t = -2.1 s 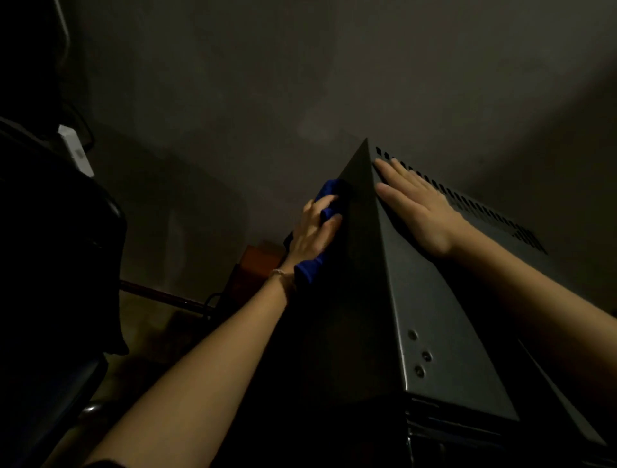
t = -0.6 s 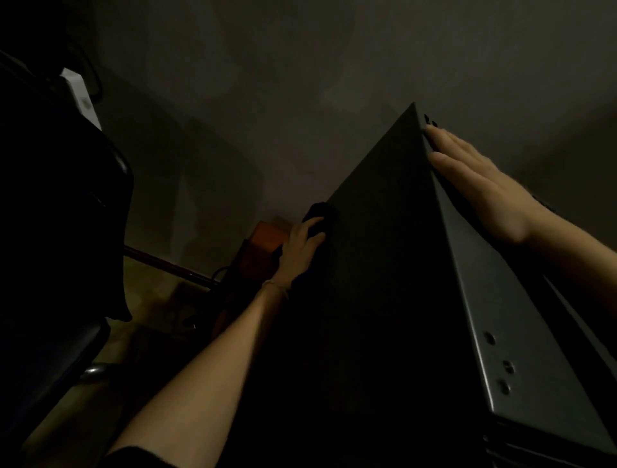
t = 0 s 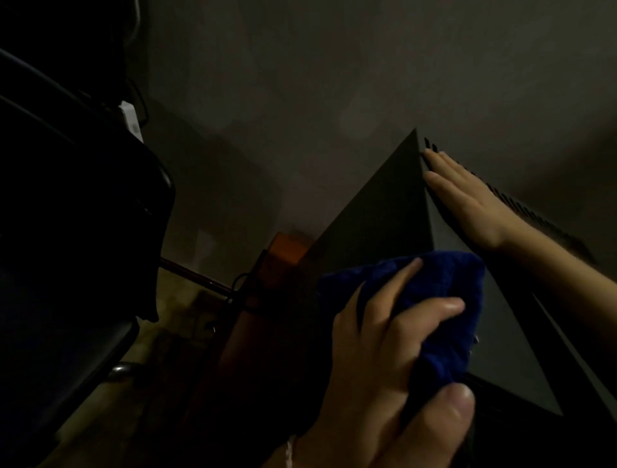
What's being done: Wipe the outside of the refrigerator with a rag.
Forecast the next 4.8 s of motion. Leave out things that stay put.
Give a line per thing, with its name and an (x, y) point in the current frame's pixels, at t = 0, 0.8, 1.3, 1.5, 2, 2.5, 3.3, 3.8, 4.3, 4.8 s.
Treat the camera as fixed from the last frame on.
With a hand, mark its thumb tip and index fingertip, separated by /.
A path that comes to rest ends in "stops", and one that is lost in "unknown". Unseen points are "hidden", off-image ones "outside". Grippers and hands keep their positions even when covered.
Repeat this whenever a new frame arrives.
blue rag: (415, 314) (353, 208) (358, 321) (394, 286) (367, 203) (335, 283) (323, 253) (350, 273) (333, 232) (338, 297)
left hand: (472, 364)/(481, 293) (371, 201)/(368, 188) (378, 313)/(379, 271) (421, 265)/(431, 220) (392, 187)/(392, 170) (354, 278)/(352, 253) (336, 253)/(330, 240) (371, 257)/(369, 231) (345, 225)/(344, 212) (352, 309)/(357, 273)
right hand: (433, 169)/(424, 146) (436, 170)/(425, 144) (427, 174)/(423, 147) (426, 175)/(426, 148) (424, 171)/(424, 143) (385, 213)/(403, 154) (380, 214)/(364, 192) (382, 198)/(388, 158) (384, 217)/(374, 174) (381, 219)/(372, 179)

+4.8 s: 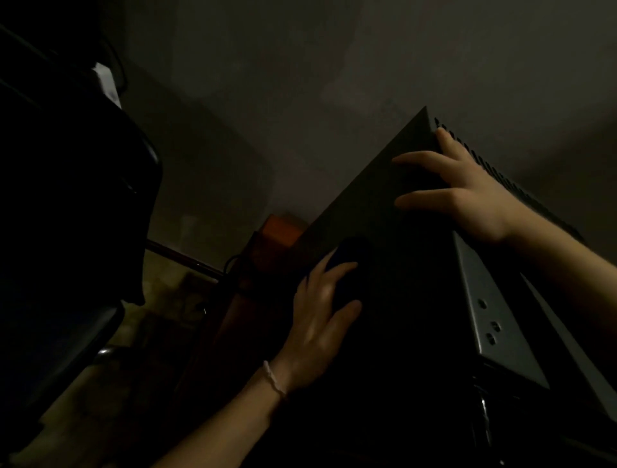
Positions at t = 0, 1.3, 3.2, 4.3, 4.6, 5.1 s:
blue rag: (347, 285) (297, 291) (348, 321) hidden outside outside
left hand: (362, 297)/(366, 260) (303, 289)/(302, 272) (389, 284)/(386, 251) unknown
right hand: (397, 203)/(384, 160) (397, 190)/(389, 150) (414, 179)/(412, 144) unknown

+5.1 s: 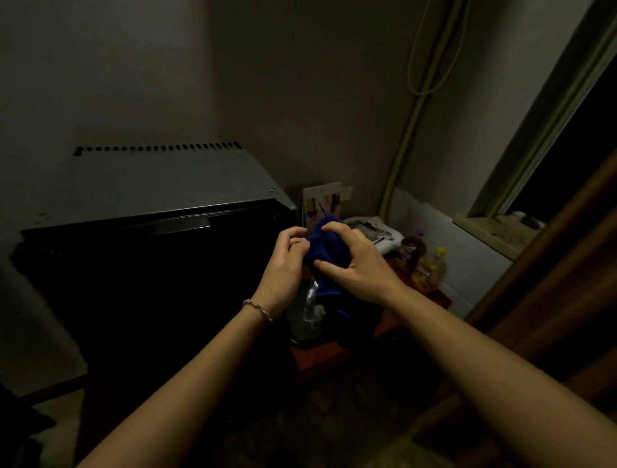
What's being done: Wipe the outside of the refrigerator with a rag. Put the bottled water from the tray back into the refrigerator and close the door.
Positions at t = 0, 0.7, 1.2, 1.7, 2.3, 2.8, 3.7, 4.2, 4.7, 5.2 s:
blue rag: (333, 270) (415, 265) (385, 289) (387, 294) (392, 297) stops
black mini fridge door: (174, 309) (174, 309) (174, 309) (174, 309) (174, 309) (174, 309) (174, 309) (155, 330) (205, 456) outside
left hand: (305, 240)/(309, 232) (391, 258)/(378, 254) (376, 253)/(364, 252) (380, 255)/(368, 254) (359, 231)/(342, 226) (312, 241)/(289, 231) (10, 327)/outside (33, 361)/(9, 328) outside/(66, 414) outside/(277, 423)
right hand: (316, 263)/(321, 226) (412, 256)/(413, 235) (384, 275)/(380, 260) (388, 274)/(383, 261) (366, 238)/(360, 217) (346, 247)/(344, 216) (23, 298)/(53, 238) outside/(62, 252) outside/(132, 392) (367, 448)/(416, 434)

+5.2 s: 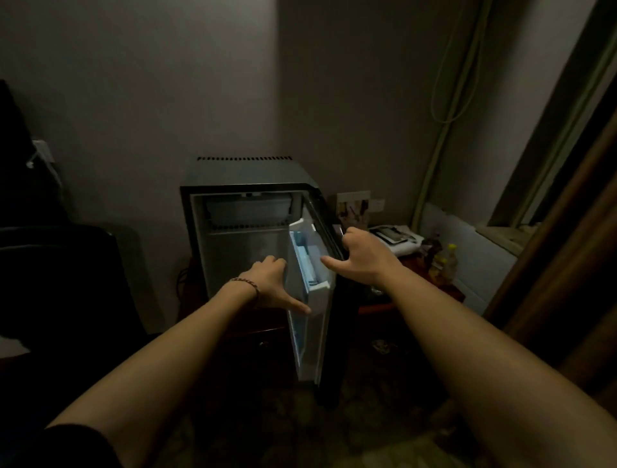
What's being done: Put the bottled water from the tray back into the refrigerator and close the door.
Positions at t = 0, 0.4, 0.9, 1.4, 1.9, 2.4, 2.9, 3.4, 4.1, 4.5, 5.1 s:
black mini fridge door: (320, 294) (348, 286) (365, 274) (351, 269) stops
clear water bottle with white cap: (354, 273) (354, 273) (354, 273) (354, 273) (354, 273) (354, 273) (360, 280) (372, 280) (441, 282) (465, 333) (370, 365)
clear water bottle with white cap: (381, 274) (381, 274) (381, 274) (381, 274) (381, 274) (381, 274) (382, 274) (391, 270) (464, 279) (489, 319) (416, 352)
left hand: (313, 312)/(287, 269) (388, 319)/(361, 275) (426, 222)/(396, 200) (429, 201)/(408, 198) (425, 210)/(409, 204) (388, 249)/(368, 242) (366, 259)/(353, 252) (375, 259)/(368, 255) (450, 263)/(441, 256) (480, 308)/(469, 300) (387, 337)/(373, 329)
right hand: (321, 257)/(345, 257) (393, 264)/(412, 233) (422, 231)/(426, 231) (435, 218)/(429, 219) (431, 242)/(421, 235) (399, 255)/(391, 248) (386, 264)/(378, 260) (395, 258)/(390, 255) (467, 266)/(465, 260) (499, 303)/(490, 297) (424, 340)/(411, 328)

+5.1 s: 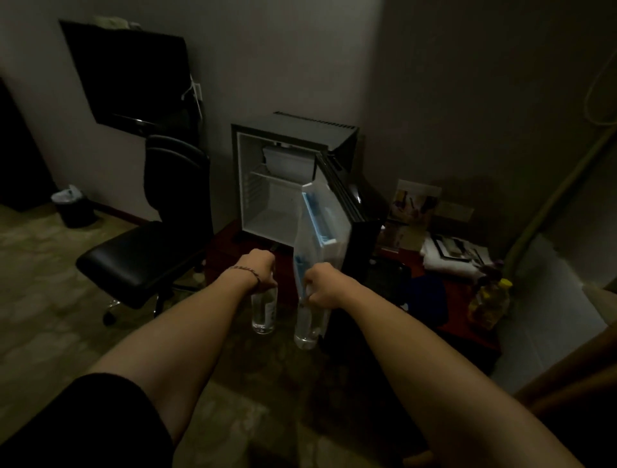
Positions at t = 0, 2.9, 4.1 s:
clear water bottle with white cap: (264, 305) (270, 197) (274, 200)
clear water bottle with white cap: (309, 320) (279, 198) (284, 202)
left hand: (277, 284)/(273, 273) (274, 196)/(275, 184) (273, 213)/(261, 206)
right hand: (303, 304)/(304, 291) (271, 200)/(280, 188) (267, 230)/(275, 216)

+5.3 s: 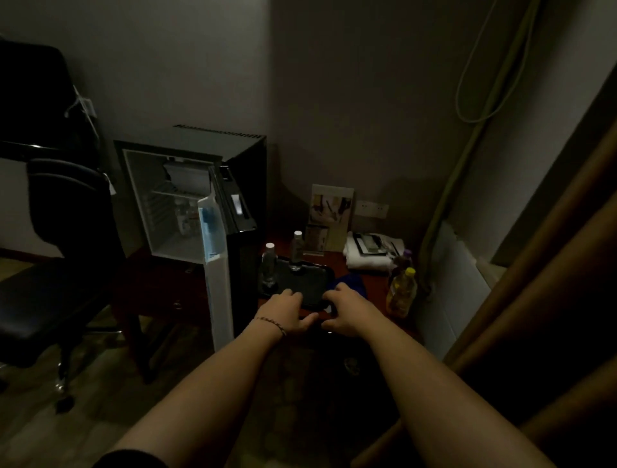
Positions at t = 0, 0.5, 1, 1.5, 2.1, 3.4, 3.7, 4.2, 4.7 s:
clear water bottle with white cap: (269, 267) (269, 267) (269, 267) (273, 266) (276, 269) (281, 350) (233, 390) (136, 378) (112, 290)
clear water bottle with white cap: (297, 251) (297, 251) (297, 251) (298, 254) (300, 258) (316, 328) (281, 368) (187, 360) (153, 282)
left hand: (317, 315)/(299, 306) (315, 253)/(299, 246) (295, 229)/(278, 225) (283, 247)/(270, 243) (284, 252)/(276, 248) (297, 328)/(288, 317) (254, 360)/(246, 347) (159, 346)/(148, 337) (129, 271)/(122, 264)
right hand: (322, 323)/(322, 296) (330, 258)/(330, 243) (306, 231)/(303, 220) (294, 242)/(291, 232) (299, 246)/(296, 240) (314, 313)/(304, 298) (276, 350)/(269, 335) (178, 340)/(173, 332) (143, 266)/(141, 259)

